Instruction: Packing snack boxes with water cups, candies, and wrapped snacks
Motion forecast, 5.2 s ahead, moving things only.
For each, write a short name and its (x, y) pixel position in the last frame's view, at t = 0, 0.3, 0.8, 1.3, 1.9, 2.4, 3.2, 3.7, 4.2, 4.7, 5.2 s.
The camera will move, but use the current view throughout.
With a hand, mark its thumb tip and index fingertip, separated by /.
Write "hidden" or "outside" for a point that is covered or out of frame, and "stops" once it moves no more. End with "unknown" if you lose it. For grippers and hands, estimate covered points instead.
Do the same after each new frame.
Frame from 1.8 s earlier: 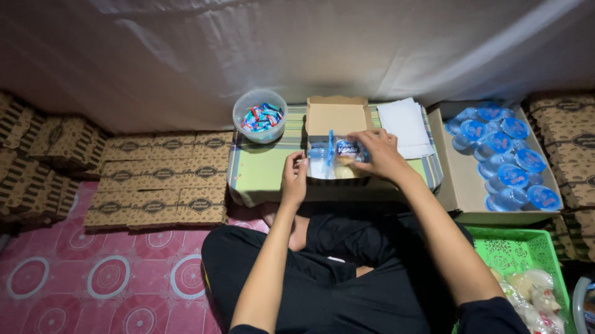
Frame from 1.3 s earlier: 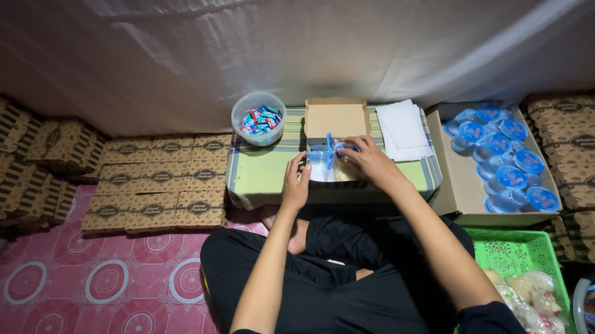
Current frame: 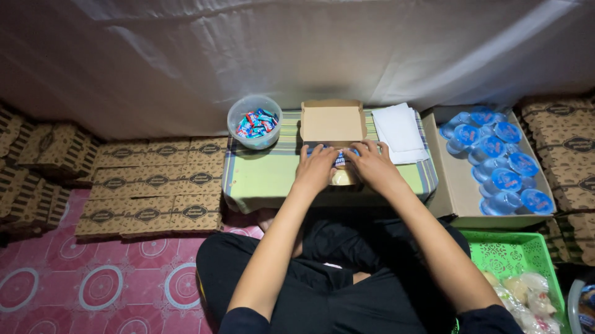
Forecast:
left hand: (333, 172)/(337, 153) (331, 171)/(335, 153) (314, 142)/(311, 136) (305, 146)/(304, 128) (309, 183)/(311, 158) (312, 186)/(310, 161) (321, 188)/(313, 165) (332, 172)/(331, 158) (324, 182)/(321, 163) (309, 176)/(301, 158) (306, 172)/(304, 158)
right hand: (354, 165)/(347, 152) (355, 167)/(347, 156) (366, 143)/(366, 136) (369, 151)/(371, 121) (365, 188)/(363, 166) (364, 186)/(362, 167) (355, 189)/(359, 169) (339, 183)/(336, 164) (353, 180)/(349, 162) (355, 173)/(365, 153) (358, 170)/(369, 153)

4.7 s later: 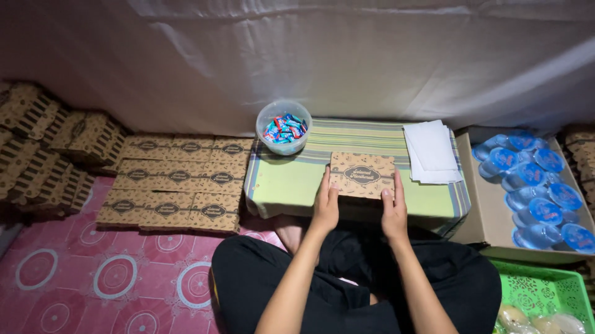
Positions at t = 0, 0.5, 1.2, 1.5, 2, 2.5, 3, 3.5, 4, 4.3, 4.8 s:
patterned cardboard snack box: (362, 176) (365, 173) (336, 199) (270, 202) (209, 179) (230, 154) (234, 144) stops
left hand: (334, 188)/(328, 168) (332, 183)/(331, 168) (325, 220)/(306, 222) (265, 213)/(237, 209) (200, 186)/(188, 205) (225, 158)/(211, 175) (226, 150)/(219, 163) (232, 148)/(223, 160) (223, 146)/(210, 150) (309, 167)/(304, 157) (343, 182)/(339, 164)
right hand: (384, 190)/(396, 170) (387, 187)/(400, 170) (359, 224)/(371, 202) (345, 216)/(350, 192) (348, 176)/(354, 165) (349, 176)/(352, 171) (349, 175)/(352, 170) (351, 175)/(353, 171) (349, 177)/(352, 174) (348, 174)/(351, 172) (355, 176)/(355, 176)

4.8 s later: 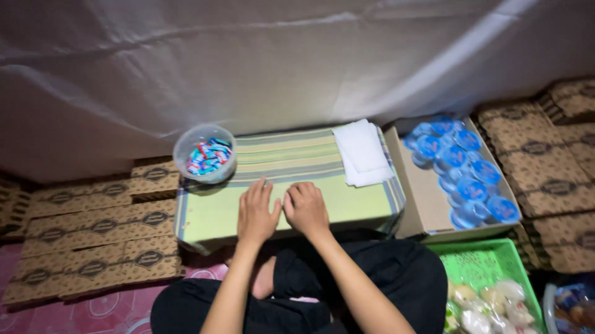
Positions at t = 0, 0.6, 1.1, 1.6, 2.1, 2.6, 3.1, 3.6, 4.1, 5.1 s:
patterned cardboard snack box: (567, 244) (567, 244) (567, 244) (592, 235) (579, 251) (480, 239) (313, 189) (312, 194) (311, 193) (307, 203)
left hand: (279, 201)/(271, 184) (277, 201)/(271, 186) (278, 201)/(270, 188) (275, 201)/(267, 186) (275, 200)/(267, 187) (275, 201)/(267, 187) (274, 211)/(263, 179) (281, 224)/(266, 177) (283, 228)/(267, 177) (270, 203)/(268, 185)
right hand: (287, 195)/(288, 194) (284, 199)/(283, 200) (558, 249)/(593, 262) (571, 248)/(579, 258) (576, 261)/(571, 271) (452, 247)/(442, 240) (306, 231)/(302, 218) (296, 213)/(292, 196) (340, 217)/(343, 175) (349, 197)/(333, 174)

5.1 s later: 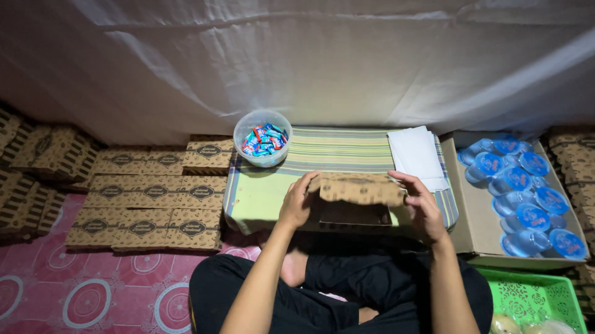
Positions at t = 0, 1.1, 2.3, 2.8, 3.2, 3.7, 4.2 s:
patterned cardboard snack box: (356, 198) (350, 186) (348, 181) stops
left hand: (321, 191)/(320, 173) (325, 189)/(316, 176) (317, 180)/(316, 168) stops
right hand: (406, 198)/(391, 172) (390, 177)/(397, 164) (381, 178)/(387, 166) (377, 177)/(384, 166) (381, 177)/(382, 168) (403, 172)/(401, 167) (425, 166)/(426, 166)

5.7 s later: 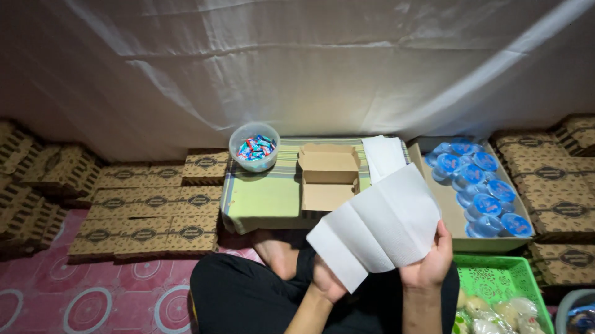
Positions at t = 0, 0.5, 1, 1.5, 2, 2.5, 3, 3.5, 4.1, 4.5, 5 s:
white paper napkin: (377, 227) (345, 231) (334, 242) (333, 237) (332, 240) (336, 238) (331, 243) (329, 246) (328, 243) (326, 225) (332, 189)
left hand: (341, 239)/(361, 232) (321, 233)/(329, 222) (308, 233)/(319, 227) (313, 232)/(317, 224) (314, 230)/(317, 219) (319, 234)/(319, 227) (320, 235)/(315, 227) (326, 238)/(317, 231) (339, 236)/(318, 230) (334, 218)/(320, 217) (328, 212)/(318, 206)
right hand: (442, 225)/(425, 208) (376, 243)/(375, 238) (357, 238)/(363, 216) (350, 238)/(352, 218) (350, 239)/(353, 224) (353, 240)/(355, 228) (350, 248)/(350, 234) (345, 252)/(346, 234) (352, 230)/(349, 229) (351, 219)/(351, 212) (343, 173)/(339, 168)

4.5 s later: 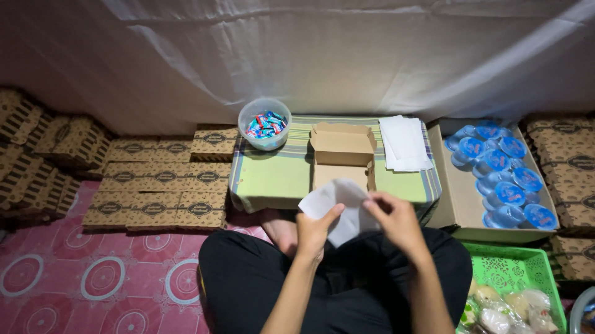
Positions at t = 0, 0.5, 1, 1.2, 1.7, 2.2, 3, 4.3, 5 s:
white paper napkin: (339, 211) (348, 173) (340, 178) (339, 178) (340, 173) (340, 174) (348, 182) stops
left hand: (348, 204)/(333, 203) (342, 197)/(332, 190) (368, 208)/(359, 186) (366, 211)/(351, 195) (358, 209)/(351, 203) (348, 190)/(348, 184) (338, 173)/(340, 170) (339, 185)/(336, 171) (316, 161)/(322, 156)
right hand: (366, 206)/(366, 199) (360, 157)/(355, 152) (351, 164)/(348, 162) (347, 163)/(344, 159) (355, 185)/(348, 176) (358, 176)/(351, 175) (357, 172)/(352, 169) (349, 180)/(349, 170) (411, 150)/(408, 148)

